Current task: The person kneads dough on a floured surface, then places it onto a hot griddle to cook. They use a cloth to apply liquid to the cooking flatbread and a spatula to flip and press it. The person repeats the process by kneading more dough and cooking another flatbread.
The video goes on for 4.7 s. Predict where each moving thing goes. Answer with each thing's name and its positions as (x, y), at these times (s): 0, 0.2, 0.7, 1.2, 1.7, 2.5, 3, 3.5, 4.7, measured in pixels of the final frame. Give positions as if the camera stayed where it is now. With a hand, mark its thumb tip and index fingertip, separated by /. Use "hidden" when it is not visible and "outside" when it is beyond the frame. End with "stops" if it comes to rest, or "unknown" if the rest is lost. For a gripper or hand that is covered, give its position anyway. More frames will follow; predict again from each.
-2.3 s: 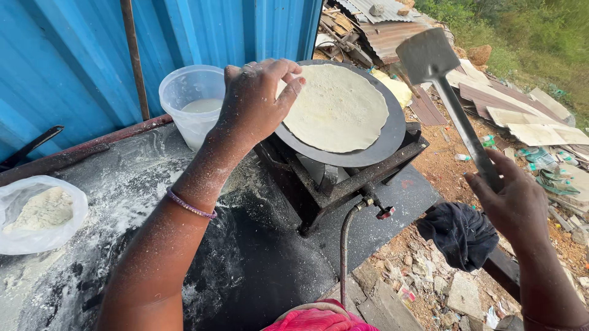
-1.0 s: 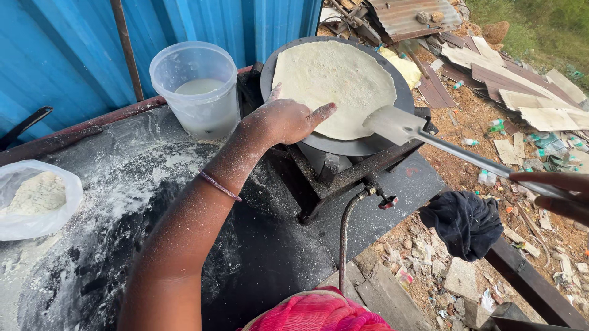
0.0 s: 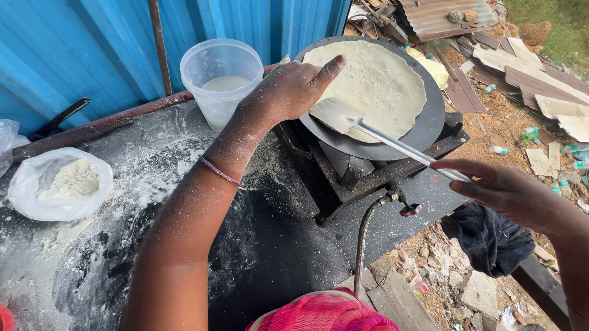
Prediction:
long metal spatula: (387, 140) (407, 155) (449, 91) (395, 81) (476, 127) (401, 103) (380, 131) (432, 164) (442, 109)
left hand: (318, 84)/(340, 53) (325, 94)/(351, 69) (324, 52)/(328, 69) (333, 59)/(337, 68) (369, 96)/(353, 108) (328, 71)/(342, 60) (306, 57)/(326, 73) (317, 73)/(335, 88) (373, 128)/(365, 126)
right hand: (447, 183)/(433, 166) (478, 203)/(455, 182) (511, 152)/(506, 136) (437, 121)/(428, 102) (521, 175)/(515, 157) (456, 151)/(441, 134) (439, 174)/(422, 159) (524, 212)/(511, 199) (480, 156)/(472, 135)

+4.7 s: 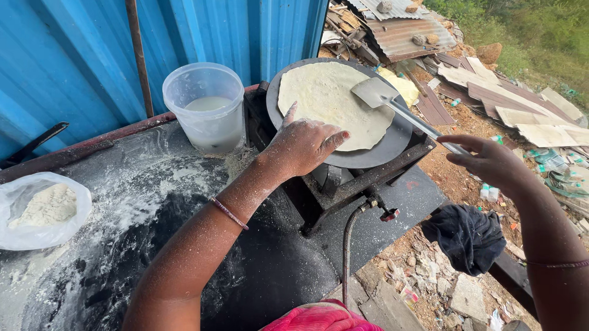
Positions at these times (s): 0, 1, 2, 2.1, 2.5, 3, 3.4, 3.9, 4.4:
long metal spatula: (410, 117) (391, 156) (338, 117) (341, 126) (397, 165) (456, 154) (425, 131) (442, 158) (439, 154)
left hand: (345, 136)/(339, 135) (315, 104)/(327, 108) (272, 97)/(292, 98) (268, 95)/(289, 99) (285, 98)/(303, 106) (314, 116)/(320, 125) (306, 116)/(316, 125) (292, 106)/(307, 111) (279, 106)/(296, 110)
right hand: (446, 158)/(438, 140) (456, 190)/(438, 173) (377, 152)/(365, 133) (388, 164)/(375, 145) (465, 202)/(450, 187) (529, 201)/(515, 187) (466, 169)/(457, 153) (516, 215)/(504, 200) (511, 203)/(499, 190)

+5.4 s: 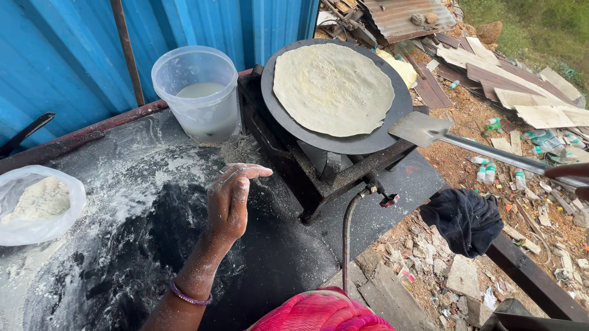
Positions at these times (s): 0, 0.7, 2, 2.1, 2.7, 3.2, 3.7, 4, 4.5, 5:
long metal spatula: (474, 147) (488, 138) (359, 126) (373, 138) (396, 72) (401, 88) (463, 134) (425, 156) (392, 156) (415, 115)
left hand: (242, 174)/(265, 169) (216, 191)/(243, 188) (246, 221)/(253, 217) (246, 222)/(252, 218) (299, 91)/(295, 90) (318, 89)/(296, 102) (375, 106)/(358, 115) (352, 106)/(334, 121) (320, 98)/(315, 110) (301, 67)/(312, 80)
right hand: (549, 200)/(537, 190) (567, 178)/(551, 168) (421, 163)/(406, 144) (444, 171)/(426, 154) (442, 120)/(435, 98) (438, 127)/(429, 107) (534, 192)/(524, 175) (509, 207)/(490, 187) (478, 196)/(461, 182) (483, 175)/(470, 156)

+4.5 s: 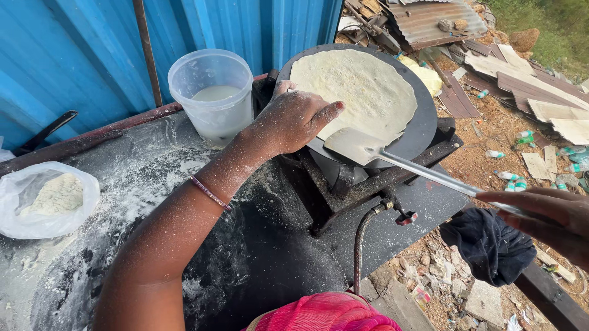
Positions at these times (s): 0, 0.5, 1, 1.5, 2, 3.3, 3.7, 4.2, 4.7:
long metal spatula: (412, 167) (439, 126) (361, 105) (422, 166) (477, 152) (463, 141) (375, 90) (388, 146) (479, 130)
left hand: (338, 107)/(332, 118) (319, 76)/(330, 88) (284, 62)/(302, 64) (310, 74)/(323, 74) (309, 77)/(323, 82) (308, 90)/(323, 94) (295, 79)/(313, 76) (294, 83)/(312, 83) (309, 95)/(323, 98)
right hand: (506, 217)/(487, 200) (512, 194)/(498, 173) (407, 146)/(396, 125) (510, 222)/(493, 203) (557, 227)/(538, 208) (530, 198)/(516, 177) (418, 131)/(406, 109) (468, 185)/(452, 168) (536, 171)/(524, 151)

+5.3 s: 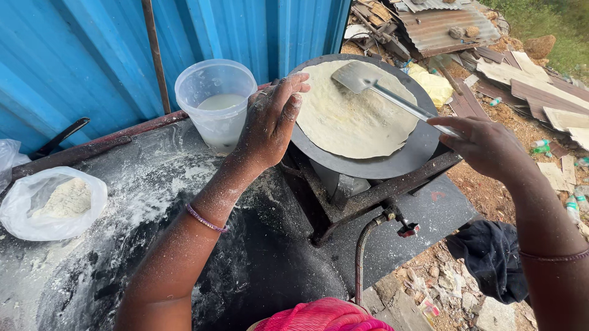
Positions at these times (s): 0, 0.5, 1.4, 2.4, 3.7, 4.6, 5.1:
long metal spatula: (396, 99) (485, 165) (436, 183) hidden (432, 170) (422, 157) (424, 157)
left hand: (296, 96)/(307, 74) (362, 137)/(354, 142) (266, 168)/(294, 163) (51, 228)/(103, 201) (223, 255)/(237, 254) (219, 255)/(237, 253) outside
right hand: (440, 140)/(429, 120) (563, 225)/(548, 207) (503, 242)/(485, 220) (429, 261)/(423, 236) (516, 221)/(501, 197) (514, 228)/(502, 205) (497, 213)/(489, 196)

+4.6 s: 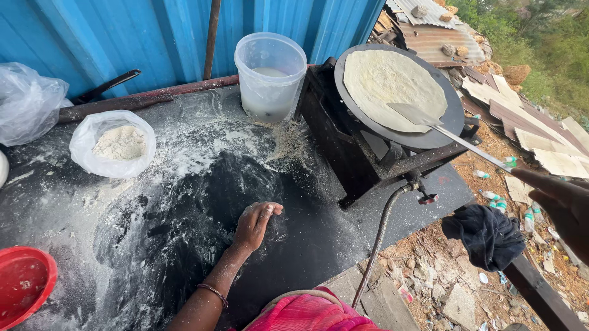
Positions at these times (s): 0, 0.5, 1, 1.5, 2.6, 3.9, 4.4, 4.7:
long metal spatula: (456, 138) (447, 144) (443, 161) (498, 169) (493, 176) (446, 138) (451, 130) (499, 100)
round pale flatbread: (394, 90) (394, 90) (394, 90) (394, 90) (394, 90) (407, 84) (408, 91) (453, 47)
left hand: (267, 205)/(279, 207) outside (232, 165)/(254, 171) (280, 181)/(295, 182) (271, 204)/(285, 206) (399, 88)/(400, 89) (396, 81)/(399, 83) (397, 72)/(399, 73)
right hand: (530, 197)/(519, 181) (506, 193)/(498, 180) (514, 205)/(501, 191) (527, 216)/(514, 201) (535, 218)/(523, 203) (500, 189)/(488, 172) (469, 156)/(461, 139) (502, 130)/(500, 114)

